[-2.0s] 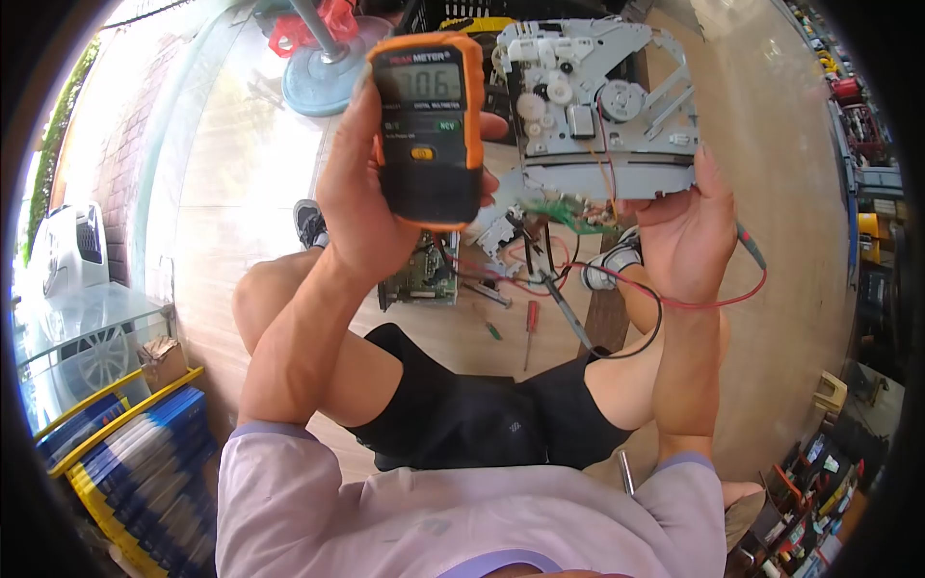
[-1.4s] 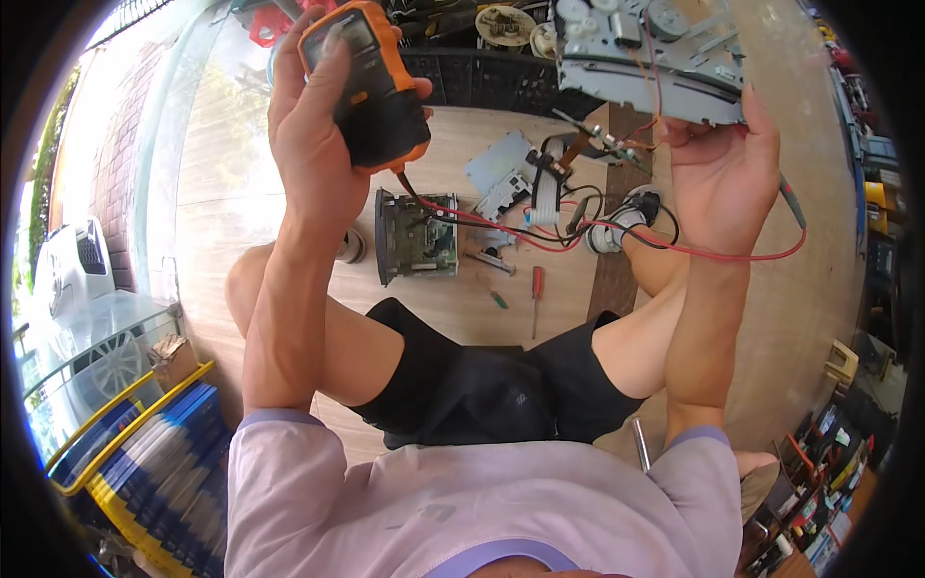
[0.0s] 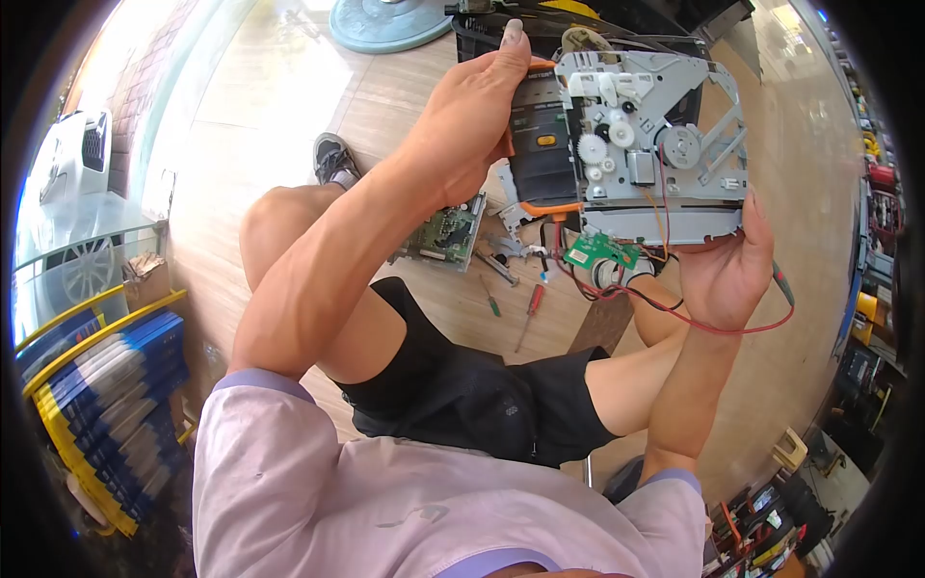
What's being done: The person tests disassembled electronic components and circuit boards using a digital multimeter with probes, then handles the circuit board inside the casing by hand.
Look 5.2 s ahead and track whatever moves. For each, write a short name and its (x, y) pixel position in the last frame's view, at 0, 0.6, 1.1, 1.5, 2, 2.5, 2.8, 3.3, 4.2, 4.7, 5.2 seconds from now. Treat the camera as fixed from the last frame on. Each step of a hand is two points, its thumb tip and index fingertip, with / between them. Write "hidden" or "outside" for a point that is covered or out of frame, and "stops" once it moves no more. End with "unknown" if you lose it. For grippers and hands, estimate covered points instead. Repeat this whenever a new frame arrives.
orange and black digital multimeter: (543, 142) (542, 208) (533, 215) (554, 211) (562, 166) (549, 121) (552, 94) (567, 103) (540, 89) (536, 107) (539, 115)
metal disc drive mechanism with attached circuit board: (655, 144) (633, 140) (603, 138) (593, 127) (677, 102) (684, 111) (694, 112) (698, 120) (678, 116) (671, 120) (673, 125)
red test probe with lead: (781, 280) (758, 265) (727, 243) (694, 229) (753, 243) (771, 259) (784, 274) (787, 286) (779, 279) (773, 274) (774, 268)
left hand: (522, 35)/(559, 80) (548, 95)/(570, 124) (515, 110)/(558, 150) (544, 131)/(581, 158) (569, 118)/(576, 104) (546, 70)/(557, 77) (583, 100)/(529, 13) (600, 127)/outside (579, 106)/outside (564, 99)/(577, 84) (540, 99)/(577, 98)
right hand: (757, 200)/(723, 162) (728, 182)/(689, 156) (683, 166)/(651, 165) (658, 161)/(628, 154) (735, 162)/(706, 142) (748, 171)/(721, 151) (765, 183)/(736, 153) (775, 197)/(741, 155) (760, 199)/(720, 164) (752, 192)/(711, 164) (751, 184)/(716, 150)

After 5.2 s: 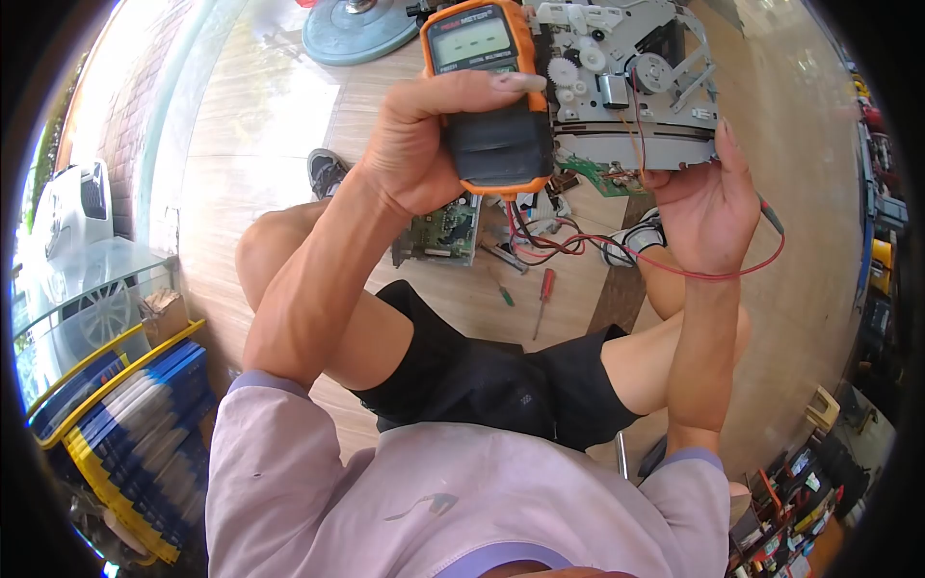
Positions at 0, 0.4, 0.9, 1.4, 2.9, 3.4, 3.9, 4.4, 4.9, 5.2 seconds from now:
orange and black digital multimeter: (487, 98) (498, 111) (477, 123) (470, 113) (452, 117) (202, 57) (155, 107) (129, 155) (182, 130) (399, 187)
metal disc drive mechanism with attached circuit board: (630, 81) (630, 80) (610, 87) (618, 85) hidden hidden (276, 38) (197, 124) (265, 129) (550, 171)
red test probe with lead: (769, 215) (774, 214) (762, 210) (750, 200) hidden (563, 241) (635, 218) (799, 236) (826, 315) (756, 277)
black test probe with lead: hidden hidden hidden hidden hidden (572, 271) (660, 208) (754, 259) (821, 310) (769, 272)
left hand: (483, 82)/(524, 73) (508, 89)/(564, 65) (488, 76)/(543, 73) (494, 40)/(546, 37) outside/(450, 3) (155, 18)/(172, 18) (115, 116)/(135, 84) (97, 172)/(105, 151) (139, 98)/(159, 98) (368, 115)/(426, 103)
right hand: (730, 129)/(685, 100) (730, 128)/(681, 100) (714, 130)/(662, 110) (726, 131)/(666, 122) (462, 249)/(464, 209) (552, 190)/(555, 206) (674, 201)/(676, 205) (795, 232)/(794, 225) (870, 317)/(853, 290) (841, 255)/(790, 197)

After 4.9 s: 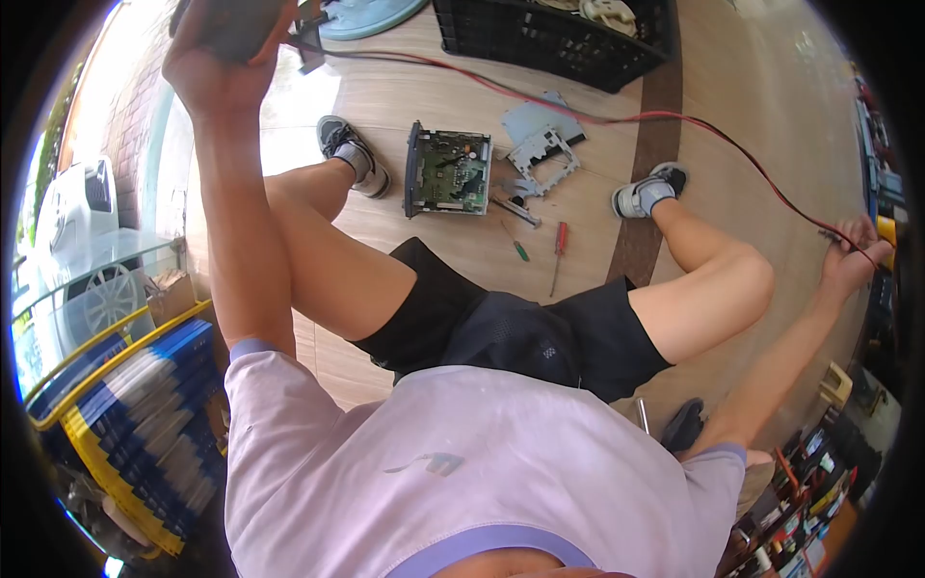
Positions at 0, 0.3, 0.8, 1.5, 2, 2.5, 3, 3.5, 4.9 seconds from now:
orange and black digital multimeter: (231, 22) (431, 57) (485, 123) (460, 124) (424, 137) (358, 123) (421, 122) (413, 119) (349, 158)
metal disc drive mechanism with attached circuit board: (306, 26) (555, 43) (584, 111) (609, 104) (583, 150) (580, 153) (566, 143) (565, 156) (553, 158)
red test probe with lead: (838, 240) (766, 180) (642, 183) (654, 165) (618, 204) (619, 212) (601, 197) (607, 200) (626, 201)
black test probe with lead: (832, 236) (777, 173) (629, 177) (649, 164) (611, 203) (613, 211) (606, 200) (604, 204) (580, 190)
left hand: outside outside (513, 74)/(526, 75) (487, 79)/(483, 78) (463, 86)/(462, 73) (383, 42)/(399, 32) (468, 72)/(460, 53) (445, 76)/(447, 59) (382, 67)/(383, 59)
right hand: (879, 237)/(859, 212) (837, 145)/(781, 105) (639, 109)/(615, 121) (643, 112)/(649, 130) (602, 166)/(601, 169) (599, 171)/(598, 171) (583, 156)/(583, 159) (586, 168)/(586, 167) (578, 144)/(590, 168)

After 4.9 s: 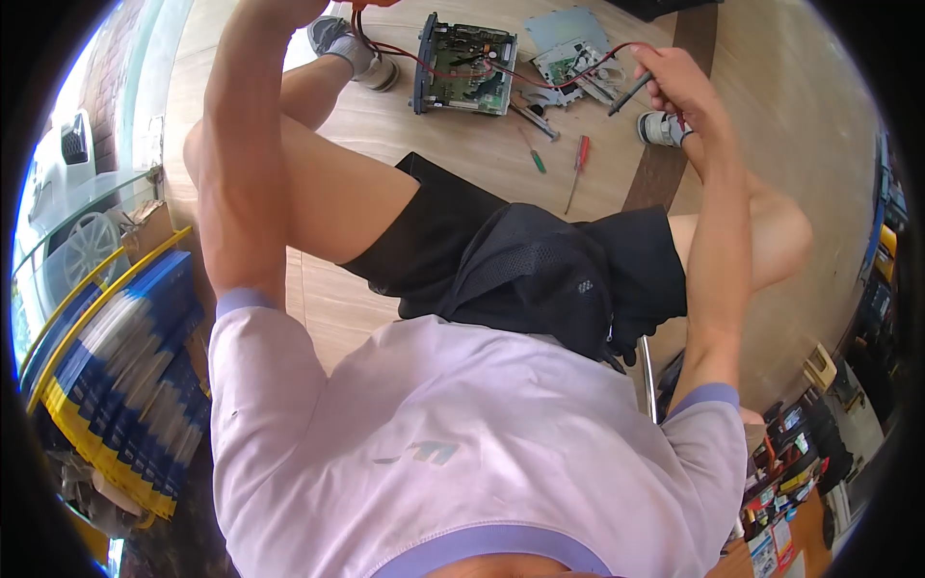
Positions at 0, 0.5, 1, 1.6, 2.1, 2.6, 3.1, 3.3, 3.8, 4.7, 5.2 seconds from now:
orange and black digital multimeter: (370, 3) hidden hidden (454, 71) (455, 104) (408, 56) (421, 56) (420, 52) (412, 49) (420, 49) (427, 50)
red test probe with lead: (679, 116) (733, 107) (698, 44) (599, 13) (553, 24) (567, 54) (537, 46) (544, 55) (535, 44) (537, 47) (517, 76)
black test probe with lead: (629, 94) (745, 78) (643, 26) (604, 22) (535, 38) (540, 66) (507, 50) (514, 58) (506, 50) (508, 59) (502, 77)
right hand: (632, 45)/(641, 74) (728, 15)/(724, 22) outside/(649, 2) (574, 8)/(590, 19) (528, 6)/(539, 27) (548, 36)/(546, 52) (518, 51)/(513, 44) (525, 59)/(521, 53) (516, 49)/(511, 46) (519, 50)/(516, 51) (508, 63)/(509, 73)

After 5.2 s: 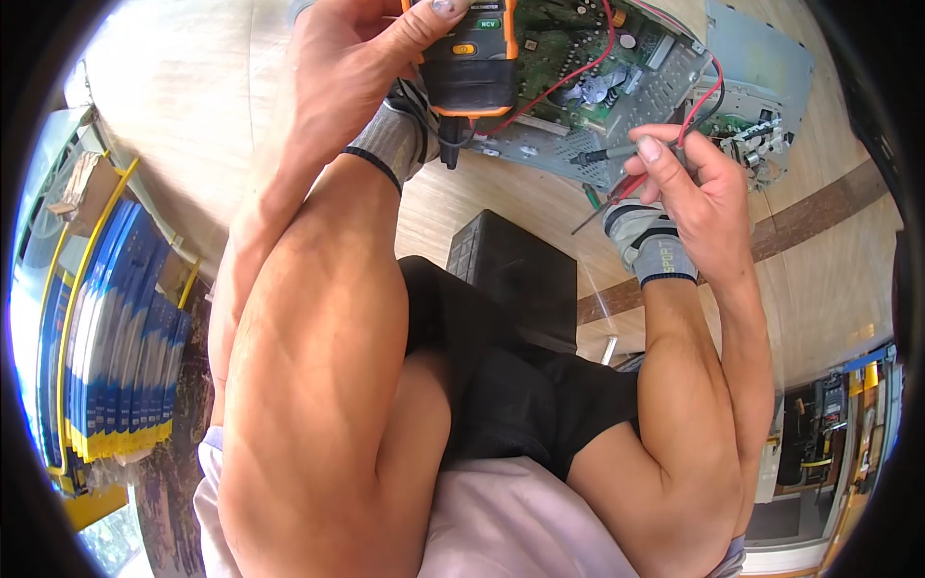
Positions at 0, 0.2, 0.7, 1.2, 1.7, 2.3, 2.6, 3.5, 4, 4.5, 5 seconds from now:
red test probe with lead: (643, 176) (639, 178) (636, 176) (637, 177) (637, 179) (628, 191) (629, 190) (626, 183) (629, 179) (629, 185) (698, 169)
left hand: outside outside (473, 152)/(453, 125) (518, 263)/(524, 217) (526, 255)/(506, 219) (522, 229)/(497, 209) (538, 212)/(521, 197) (570, 186)/(552, 178) (572, 153)/(563, 147) (601, 158)/(602, 140) (597, 155)/(597, 147)
right hand: (648, 144)/(634, 140) (643, 136)/(633, 136) (641, 132)/(629, 132) (634, 136)/(627, 131) (637, 137)/(628, 128) (636, 173)/(629, 147) (633, 173)/(629, 151) (630, 175)/(628, 157) (628, 168)/(628, 154) (626, 162)/(630, 152) (687, 157)/(676, 128)

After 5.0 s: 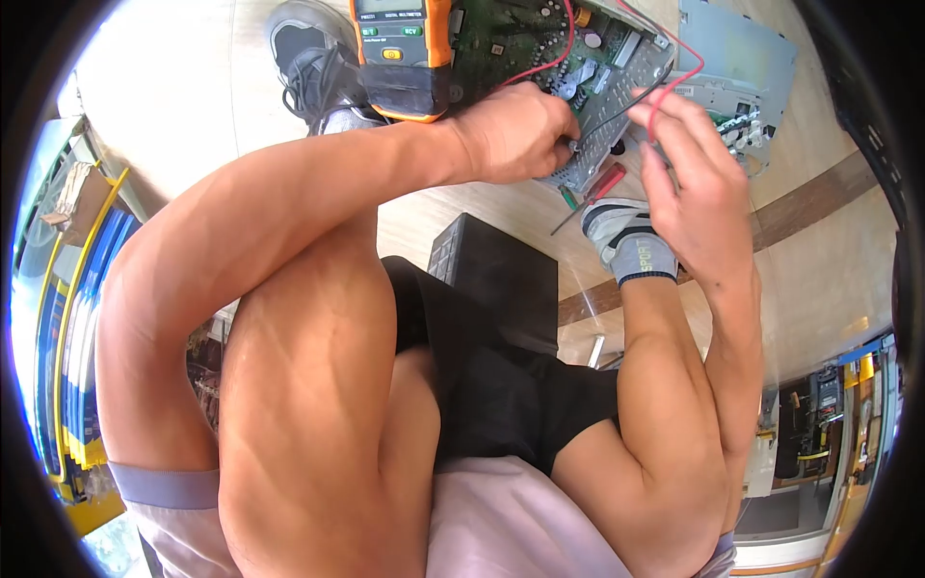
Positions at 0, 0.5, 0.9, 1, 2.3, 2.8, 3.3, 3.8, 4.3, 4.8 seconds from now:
red test probe with lead: (662, 156) (719, 122) (691, 110) (692, 111) (692, 110) (690, 112) (695, 114) (724, 67) (739, 74) (756, 82)
black test probe with lead: (569, 143) (580, 136) (580, 141) (580, 134) (587, 122) (589, 120) (584, 116) (585, 124) (581, 128) (583, 136)
left hand: (563, 149)/(564, 141) (555, 155)/(545, 152) (554, 160)/(548, 154) (557, 162)/(551, 155) (556, 167)/(554, 153) (557, 164)/(554, 153) (554, 163)/(550, 151) (546, 157)/(551, 141) stops
right hand: (650, 144)/(636, 115) (766, 111)/(732, 97) (726, 104)/(691, 96) (723, 102)/(689, 96) (716, 99)/(685, 95) (713, 98)/(684, 94) (725, 105)/(696, 98) (780, 70)/(738, 56) unknown

